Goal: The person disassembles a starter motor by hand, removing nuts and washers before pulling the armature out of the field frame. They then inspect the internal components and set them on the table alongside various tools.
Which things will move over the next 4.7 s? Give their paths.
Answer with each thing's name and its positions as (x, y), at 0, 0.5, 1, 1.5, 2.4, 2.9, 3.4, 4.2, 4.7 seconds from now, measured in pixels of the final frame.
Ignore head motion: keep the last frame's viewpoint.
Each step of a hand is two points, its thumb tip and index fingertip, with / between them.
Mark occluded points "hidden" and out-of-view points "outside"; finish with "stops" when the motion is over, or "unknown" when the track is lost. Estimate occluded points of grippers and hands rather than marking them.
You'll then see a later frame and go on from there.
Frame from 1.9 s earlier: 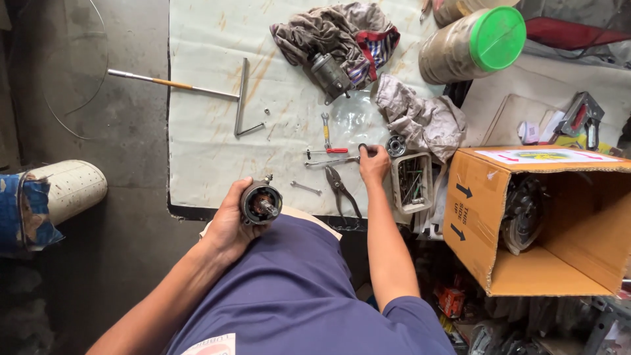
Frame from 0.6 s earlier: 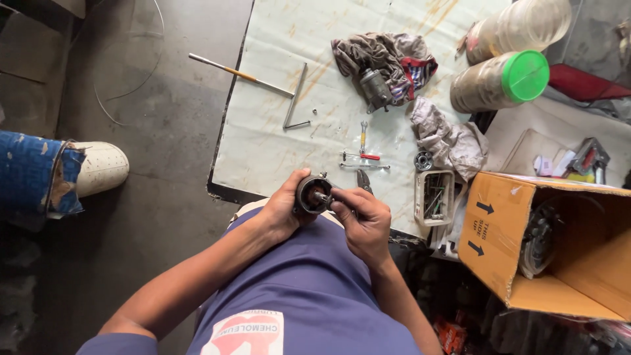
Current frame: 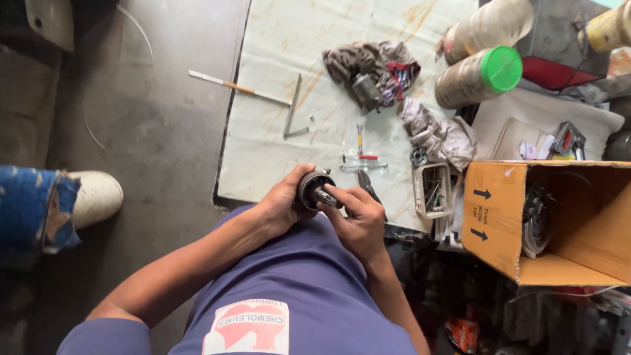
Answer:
grey cylindrical starter motor body: (314, 191) (312, 182) (314, 180) (314, 179) (321, 188) (333, 186) (337, 187) (327, 187) (329, 189)
round metal motor end cap: (418, 156) (418, 156) (418, 156) (418, 156) (418, 156) (414, 154) (409, 151) (386, 194) (368, 197)
small dark metal washer: (328, 199) (379, 189) (330, 184) (321, 180) (323, 189) (335, 188) (340, 188) hidden hidden
left hand: (309, 166)/(320, 185) (305, 155)/(317, 174) (305, 154)/(318, 171) (306, 156)/(320, 170) (315, 162)/(333, 181) (317, 161)/(338, 177) (325, 163)/(341, 182) (327, 178)/(318, 168) (334, 183)/(329, 174)
right hand: (320, 204)/(330, 183) (361, 194)/(370, 174) (324, 192)/(334, 166) (317, 193)/(329, 163) (398, 157)/(408, 149) (408, 141)/(403, 126) (423, 143)/(408, 141) (416, 189)/(388, 177) (361, 212)/(371, 175)

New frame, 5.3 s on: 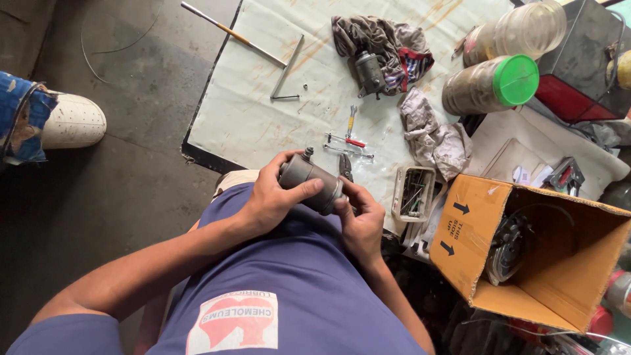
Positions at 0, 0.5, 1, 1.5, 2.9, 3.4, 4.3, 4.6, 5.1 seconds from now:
grey cylindrical starter motor body: (310, 183) (307, 185) (310, 188) (313, 189) (293, 178) (287, 166) (283, 165) (280, 167) (269, 164)
round metal motor end cap: (338, 195) (338, 199) (341, 201) (341, 206) (331, 200) (326, 195) (310, 196) (307, 199) (298, 194)
left hand: (316, 183)/(308, 155) (314, 180)/(307, 162) (308, 177)/(310, 173) (325, 195)/(310, 160) (304, 181)/(294, 147) (299, 170)/(286, 137) (292, 167)/(287, 139) (289, 168)/(284, 140) (274, 168)/(282, 137)
right hand: (332, 204)/(343, 176) (322, 212)/(345, 182) (326, 223)/(348, 182) (335, 214)/(347, 186) (314, 221)/(332, 178) (308, 213)/(332, 171) (277, 205)/(316, 173) (273, 206)/(313, 174) (265, 212)/(302, 171)

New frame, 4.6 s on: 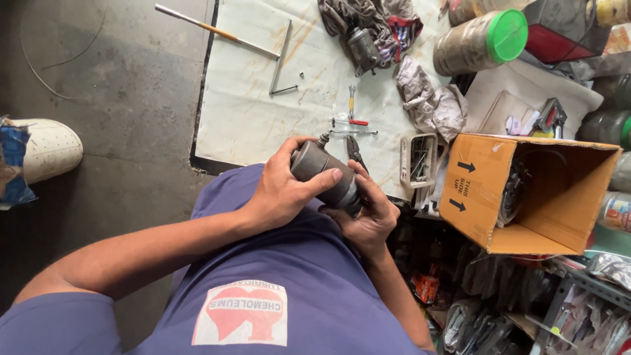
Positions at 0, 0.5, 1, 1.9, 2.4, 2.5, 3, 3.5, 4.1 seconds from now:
grey cylindrical starter motor body: (323, 175) (314, 176) (320, 191) (325, 193) (337, 204) (340, 206) (343, 204) (337, 209) (335, 195)
round metal motor end cap: (351, 198) (347, 199) (328, 213) (345, 236) (371, 227) (375, 232) (383, 222) (377, 232) (364, 221)
left hand: (337, 177)/(319, 145) (322, 179)/(316, 143) (313, 165)/(339, 177) (302, 247)/(347, 158) (343, 241)/(351, 175) (347, 244)/(353, 178) (338, 242)/(359, 175) (335, 244)/(354, 186) (327, 227)/(348, 180)
right hand: (321, 212)/(358, 176) (319, 222)/(355, 179) (302, 231)/(348, 179) (338, 243)/(364, 222) (327, 227)/(378, 198) (328, 229)/(380, 199) (328, 236)/(376, 194) (345, 257)/(386, 199) (334, 243)/(383, 191)

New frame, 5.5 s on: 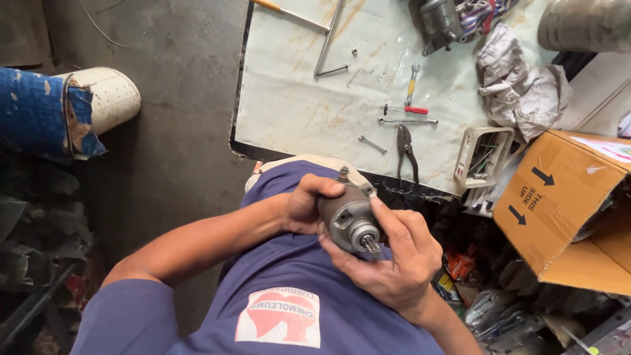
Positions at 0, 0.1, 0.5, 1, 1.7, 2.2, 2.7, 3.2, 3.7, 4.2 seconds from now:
grey cylindrical starter motor body: (344, 208) (344, 205) (347, 207) (339, 204) (345, 232) (344, 244) (361, 234) (375, 274) (368, 276) (372, 273)
round metal motor end cap: (356, 229) (355, 228) (365, 228) (359, 221) (341, 234) (344, 248) (377, 241) (394, 291) stops
long steel through bolt: (333, 71) (333, 71) (333, 71) (333, 71) (333, 71) (319, 83) (364, 117) (420, 296) (408, 301) (413, 297)
left hand: (335, 185)/(367, 206) (342, 181)/(361, 217) (359, 181)/(355, 226) (333, 183)/(357, 205) (352, 257)/(350, 196) (357, 270)/(347, 212) (378, 268)/(363, 206) (389, 312)/(383, 245) (384, 318)/(369, 250) (384, 312)/(369, 245)
right hand: (330, 237)/(377, 198) (332, 233)/(377, 195) (356, 244)/(363, 191) (345, 234)/(367, 192) (356, 251)/(401, 223) (332, 98)/(327, 78) (361, 127)/(363, 117) (456, 321)/(447, 303) (440, 329)/(439, 315) (436, 320)/(442, 311)

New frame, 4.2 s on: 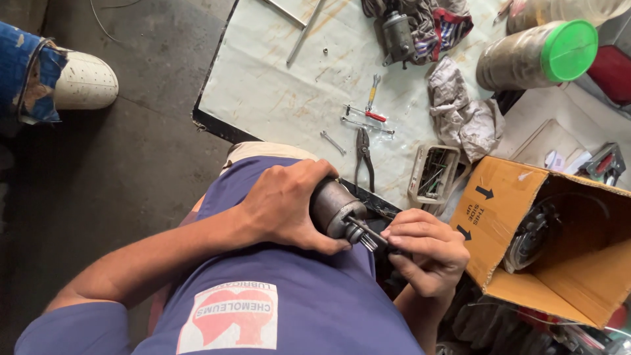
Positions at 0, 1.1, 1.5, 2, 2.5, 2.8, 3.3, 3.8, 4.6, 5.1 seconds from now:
grey cylindrical starter motor body: (331, 204) (327, 199) (325, 198) (334, 198) (339, 203) (333, 207) (339, 217) (338, 227) (327, 217) (324, 214)
round metal motor end cap: (348, 222) (346, 214) (345, 212) (353, 213) (374, 222) (367, 224) (377, 232) (377, 243) (365, 232) (354, 231)
long steel through bolt: (371, 232) (361, 228) (358, 227) (360, 224) (385, 229) (385, 233) (385, 241) (380, 242) (372, 242) hidden
left hand: (341, 244)/(330, 178) (342, 234)/(330, 162) (339, 233)/(326, 165) (339, 236)/(328, 164) (331, 211)/(321, 148) (338, 222)/(343, 194) (344, 248)/(345, 197) (344, 259)/(345, 205) (331, 246)/(334, 202) (335, 218)/(332, 208)
right hand: (392, 251)/(398, 236) (376, 236)/(386, 228) (369, 243)/(379, 234) (339, 226)/(365, 198) (354, 235)/(379, 202) (343, 246)/(373, 207) (345, 248)/(390, 217) (346, 260)/(376, 211) (338, 256)/(373, 210) (354, 235)/(361, 225)

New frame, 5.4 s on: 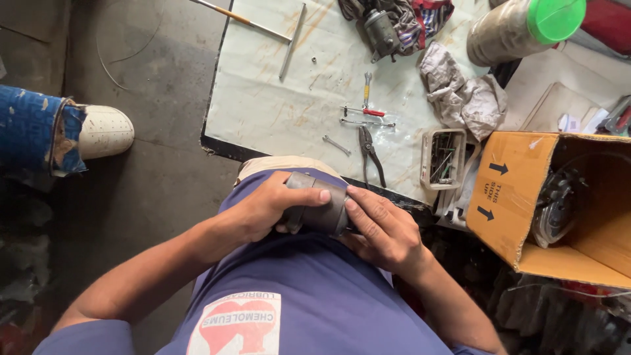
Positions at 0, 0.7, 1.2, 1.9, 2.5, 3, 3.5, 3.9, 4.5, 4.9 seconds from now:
grey cylindrical starter motor body: (314, 203) (299, 196) (295, 179) (283, 171) (275, 174) (273, 176) (269, 176) (282, 180) (290, 166) (285, 170)
round metal motor end cap: (345, 213) (333, 208) (326, 189) (317, 185) (310, 188) (305, 189) (301, 190) (314, 192) (325, 184) (319, 190)
long steel through bolt: hidden hidden (343, 213) (321, 201) (369, 210) (393, 155) (333, 145) (343, 149) (383, 144) (398, 175)
left hand: (325, 196)/(329, 199) (308, 202)/(305, 196) (295, 159)/(315, 181) (286, 149)/(304, 178) (277, 156)/(305, 177) (277, 149)/(307, 178) (277, 150)/(294, 180) (288, 150)/(298, 175) (289, 203)/(310, 150) (283, 203)/(304, 160)
right hand: (338, 226)/(349, 201) (325, 226)/(327, 205) (324, 225)/(350, 190) (323, 210)/(338, 194) (385, 223)/(385, 220) (360, 201)/(371, 169) (273, 210)/(302, 156) (280, 212)/(320, 161) (348, 216)/(367, 158) (380, 196)/(379, 178)

